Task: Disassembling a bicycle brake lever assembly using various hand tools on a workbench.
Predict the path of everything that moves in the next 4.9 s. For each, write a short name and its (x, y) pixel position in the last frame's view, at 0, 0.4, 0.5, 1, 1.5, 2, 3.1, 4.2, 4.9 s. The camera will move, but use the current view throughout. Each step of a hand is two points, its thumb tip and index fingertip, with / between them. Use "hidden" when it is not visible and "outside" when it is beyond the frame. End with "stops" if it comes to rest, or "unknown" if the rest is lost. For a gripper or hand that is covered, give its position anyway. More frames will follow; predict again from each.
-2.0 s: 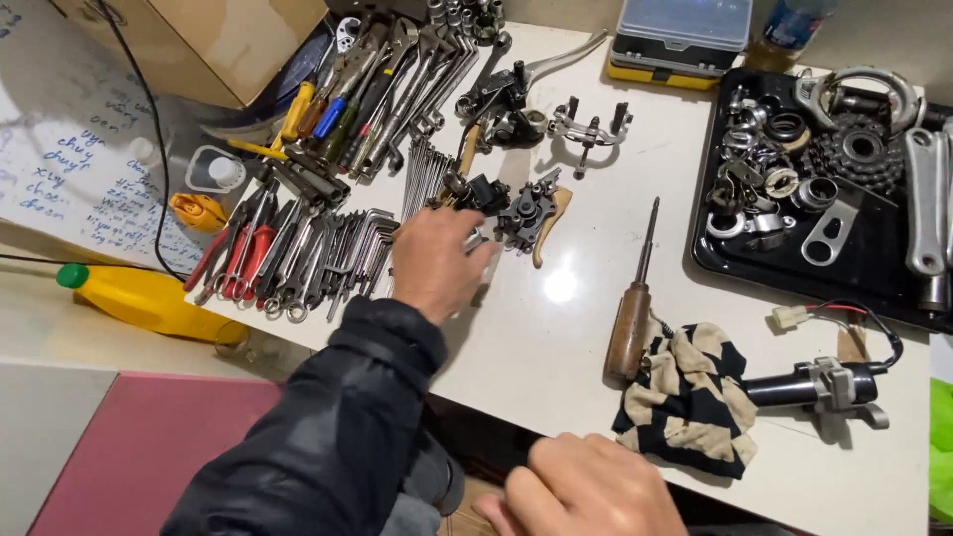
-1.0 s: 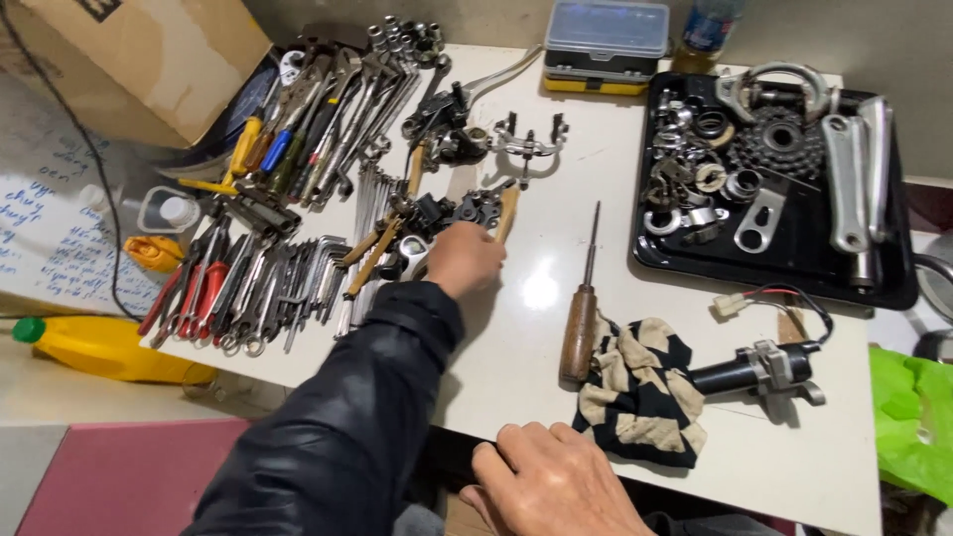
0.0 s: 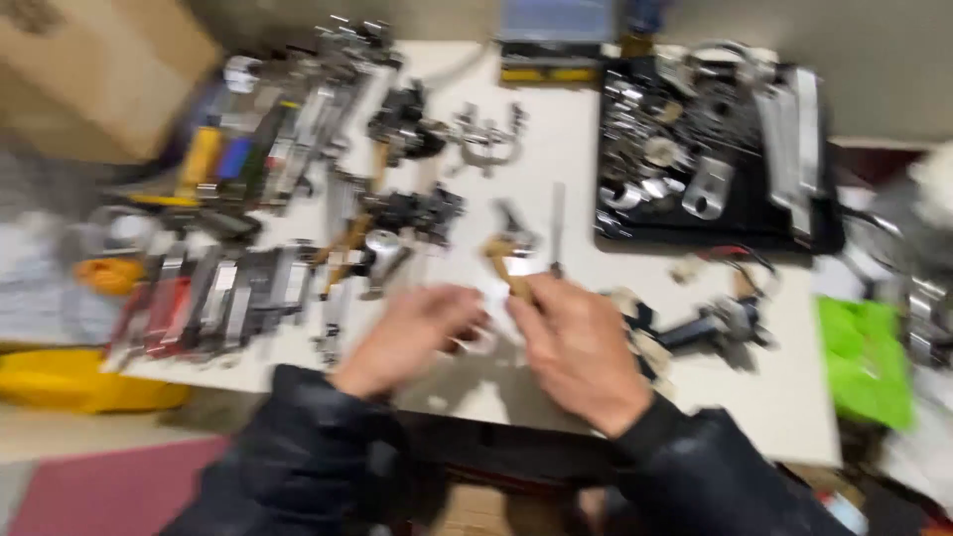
brake lever with tan handle and silver clamp: (508, 256) (481, 302) (482, 304) (418, 308) (503, 379) (463, 311) (433, 314) (521, 327) (489, 304)
black ignition switch with wires: (715, 325) (715, 325) (715, 325) (698, 328) (803, 267) (380, 200) (402, 184) stops
left hand: (484, 299)/(493, 301) (452, 252)/(493, 258) (448, 255)/(490, 259) (427, 262)/(439, 269) (499, 330)/(527, 318) (439, 305)/(462, 300) (415, 287)/(453, 274) (486, 292)/(524, 303) (484, 290)/(490, 273)
right hand: (508, 301)/(501, 303) (504, 340)/(505, 345) (505, 342)/(505, 335) (731, 369)/(688, 311) (798, 296)/(795, 249) (391, 181)/(367, 174) (477, 312)/(483, 268) (528, 325)/(530, 280) (534, 330)/(522, 279)

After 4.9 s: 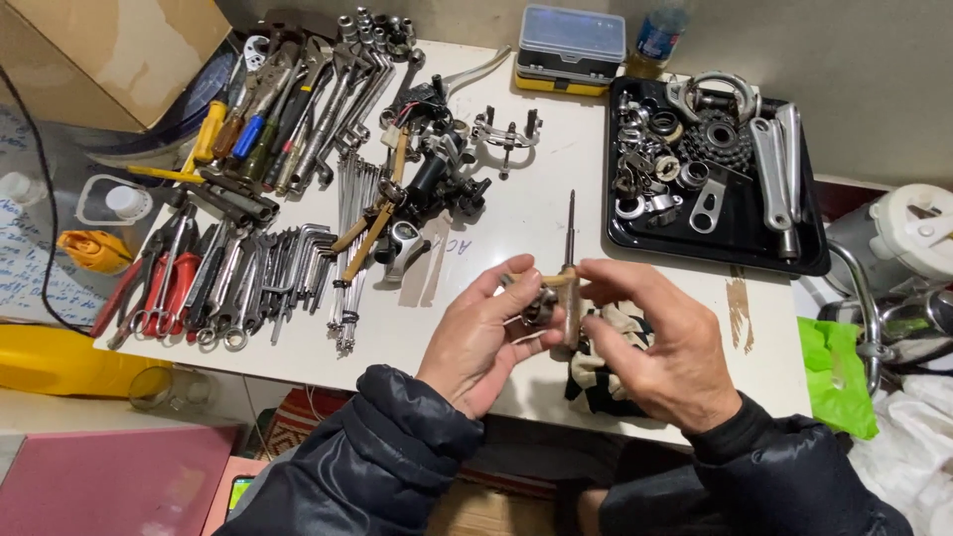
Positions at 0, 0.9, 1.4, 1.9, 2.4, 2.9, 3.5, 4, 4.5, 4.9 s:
brake lever with tan handle and silver clamp: (542, 290) (523, 289) (515, 285) (524, 284) (517, 282) (501, 263) (484, 255) (448, 241) (391, 219) (385, 220)
wooden-handled screwdriver: (569, 271) (569, 271) (569, 271) (569, 271) (569, 271) (569, 271) (573, 273) (615, 262) (620, 271) (622, 274)
left hand: (538, 277)/(536, 263) (532, 274)/(530, 261) (530, 276)/(531, 271) (533, 284)/(543, 289) (528, 284)/(537, 290) (497, 250)/(512, 252) (471, 244)/(486, 244) (431, 235)/(449, 233) (372, 224)/(388, 213) (366, 223)/(381, 214)
right hand: (590, 316)/(583, 266) (574, 289)/(559, 294) (570, 291)/(564, 289) (565, 297)/(564, 298) (558, 296)/(559, 296) (560, 295)/(582, 286) (555, 304)/(602, 269) (618, 301)/(632, 255) (643, 304)/(654, 284) (604, 391)/(609, 303)

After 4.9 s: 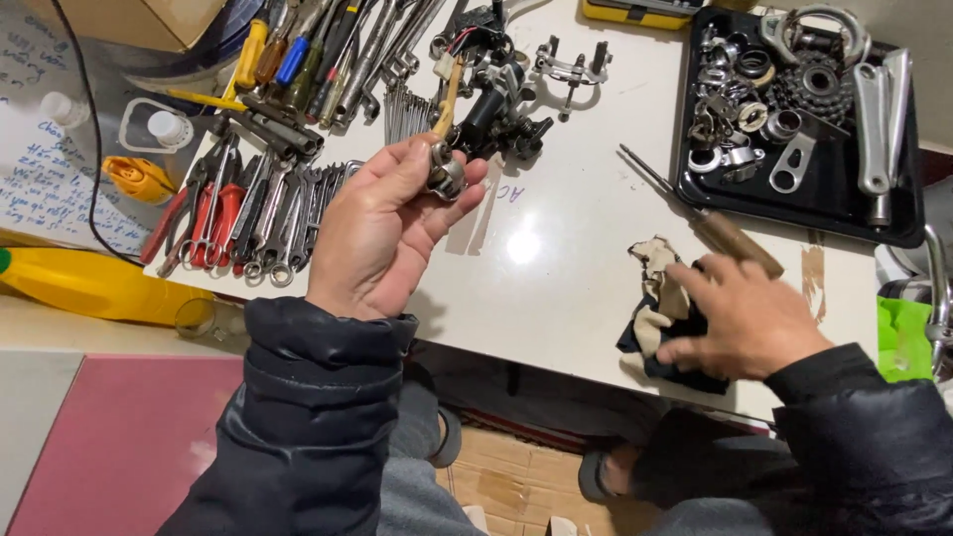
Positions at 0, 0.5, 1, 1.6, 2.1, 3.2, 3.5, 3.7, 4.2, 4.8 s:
brake lever with tan handle and silver clamp: (444, 149) (463, 160) (488, 162) (514, 164) (513, 166) (538, 167) (545, 169) (543, 167) (561, 182) (596, 144)
wooden-handled screwdriver: (704, 219) (704, 219) (704, 219) (704, 219) (704, 219) (781, 285) (781, 287) (779, 283) (800, 308) hidden
black and beige cloth: (667, 317) (578, 337) (531, 283) (579, 271) (565, 249) (587, 304) stops
left hand: (424, 151)/(439, 142) (448, 158)/(460, 152) (473, 159)/(486, 157) (495, 162)/(509, 161) (497, 169)/(511, 163) (521, 163)/(532, 161) (528, 168)/(540, 163) (528, 164)/(543, 159) (544, 170)/(561, 175) (598, 129)/(617, 139)
right hand: (655, 353)/(668, 261) (601, 323)/(575, 305) (550, 278)/(523, 255) (606, 276)/(582, 252) (593, 249)/(556, 222) (796, 309)/(794, 298) (798, 303)/(789, 292) (782, 293)/(775, 279) (625, 304)/(631, 249) (592, 259)/(605, 252)

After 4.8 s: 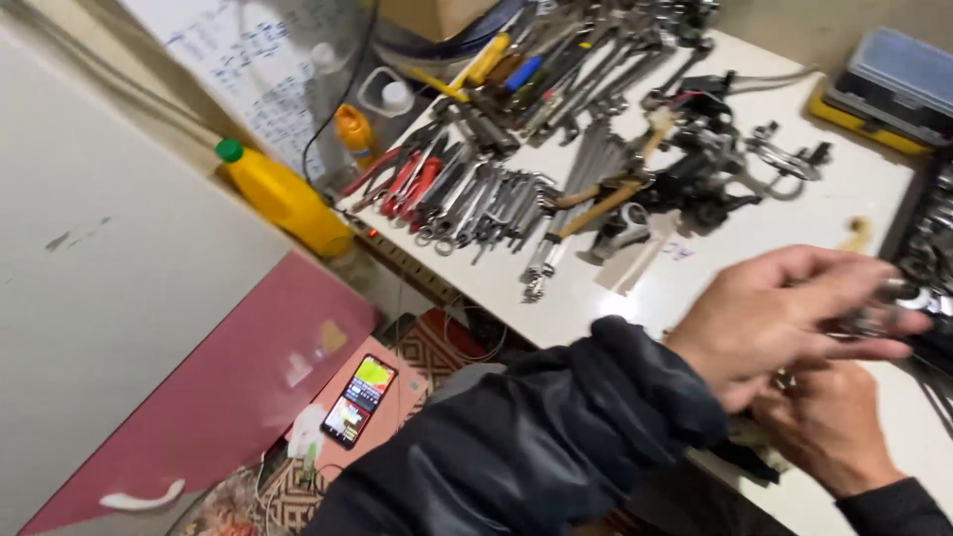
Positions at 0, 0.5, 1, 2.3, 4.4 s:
brake lever with tan handle and silver clamp: (856, 283) hidden hidden hidden (797, 343)
right hand: (754, 377)/(770, 377) (519, 293)/(522, 291) (490, 275)/(486, 253) (488, 264)/(486, 259) (871, 418)/(857, 376)

